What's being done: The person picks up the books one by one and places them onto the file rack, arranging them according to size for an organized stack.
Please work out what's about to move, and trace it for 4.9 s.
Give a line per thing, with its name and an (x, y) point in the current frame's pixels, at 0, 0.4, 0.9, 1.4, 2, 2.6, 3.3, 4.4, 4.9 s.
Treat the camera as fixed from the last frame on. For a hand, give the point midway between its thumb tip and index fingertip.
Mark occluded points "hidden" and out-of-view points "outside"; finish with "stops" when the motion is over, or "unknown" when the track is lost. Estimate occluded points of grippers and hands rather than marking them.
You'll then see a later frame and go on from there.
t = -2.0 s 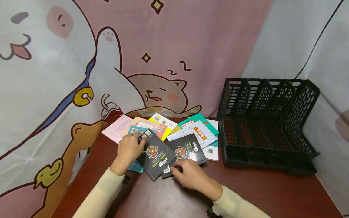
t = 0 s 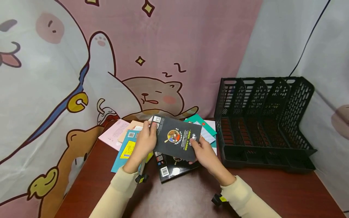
black paperback book: (176, 138) (188, 137) (187, 144) (184, 150) (182, 140) (190, 140) (204, 132) (243, 111) (241, 110)
left hand: (156, 124) (168, 131) (174, 132) (182, 140) (177, 133) (183, 131) (187, 139) (222, 143) (226, 138)
right hand: (191, 140) (206, 132) (201, 132) (197, 134) (203, 125) (201, 124) (213, 120) (253, 101) (251, 98)

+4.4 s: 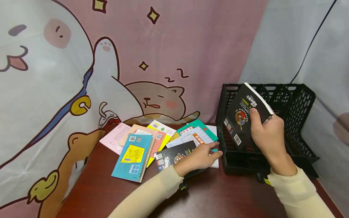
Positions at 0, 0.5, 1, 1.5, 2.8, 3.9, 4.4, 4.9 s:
black paperback book: (245, 116) (243, 115) (235, 115) (230, 114) (225, 117) stops
left hand: (224, 148) (228, 143) (228, 143) (228, 143) (228, 144) (198, 141) (173, 150) (163, 158)
right hand: (255, 106) (253, 103) (243, 103) (236, 104) (226, 112) (214, 133) (203, 147) (201, 155)

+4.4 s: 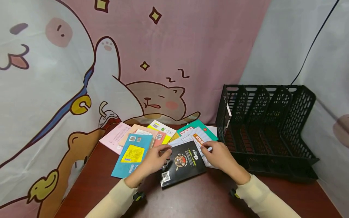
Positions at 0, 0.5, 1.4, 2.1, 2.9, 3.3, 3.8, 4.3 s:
black paperback book: (181, 162) (181, 163) (181, 163) (186, 153) (201, 143) (200, 144) (198, 150) (198, 142)
left hand: (173, 150) (163, 158) (162, 160) (166, 149) (180, 138) (185, 133) (193, 140) (190, 134)
right hand: (204, 147) (201, 155) (202, 156) (205, 147) (219, 133) (217, 132) (212, 132) (219, 126)

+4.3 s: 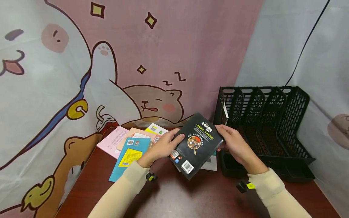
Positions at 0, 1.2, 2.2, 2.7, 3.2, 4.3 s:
black paperback book: (195, 144) (206, 143) (246, 131) (255, 126) (241, 121) (226, 118)
left hand: (187, 136) (196, 138) (211, 147) (225, 146) stops
right hand: (216, 128) (218, 128) (259, 118) (268, 115) (251, 110) (230, 107)

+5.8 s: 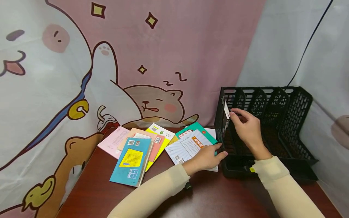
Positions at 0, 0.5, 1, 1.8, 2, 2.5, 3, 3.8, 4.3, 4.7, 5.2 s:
pale blue book with orange title: (188, 148) (188, 148) (188, 148) (188, 148) (189, 150) (188, 151) (188, 151) (185, 140) (188, 138) (190, 144) (192, 151)
left hand: (227, 148) (221, 147) (206, 144) (178, 151) (176, 153) (174, 161) (172, 158) (166, 138) (169, 137) (172, 136) (183, 143)
right hand: (234, 110) (228, 119) (210, 130) (201, 140) (202, 140) (204, 140) (204, 140) (207, 130) (207, 129) (206, 130) (204, 132)

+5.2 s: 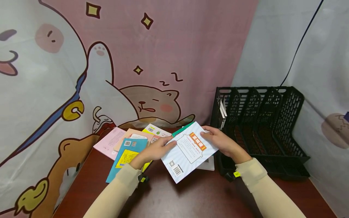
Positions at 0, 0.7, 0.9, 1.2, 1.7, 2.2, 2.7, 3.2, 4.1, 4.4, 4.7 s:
pale blue book with orange title: (188, 150) (187, 137) (189, 136) (191, 137) (194, 138) (203, 138) (227, 134) (248, 133) (257, 118) (252, 116) (247, 116)
left hand: (180, 143) (176, 135) (178, 134) (180, 136) (182, 137) (185, 144) (187, 148) (198, 152) (220, 152) (224, 153) (224, 153)
right hand: (201, 131) (207, 122) (205, 123) (203, 123) (204, 123) (213, 121) (239, 117) (261, 117) (273, 111) (266, 108) (258, 107)

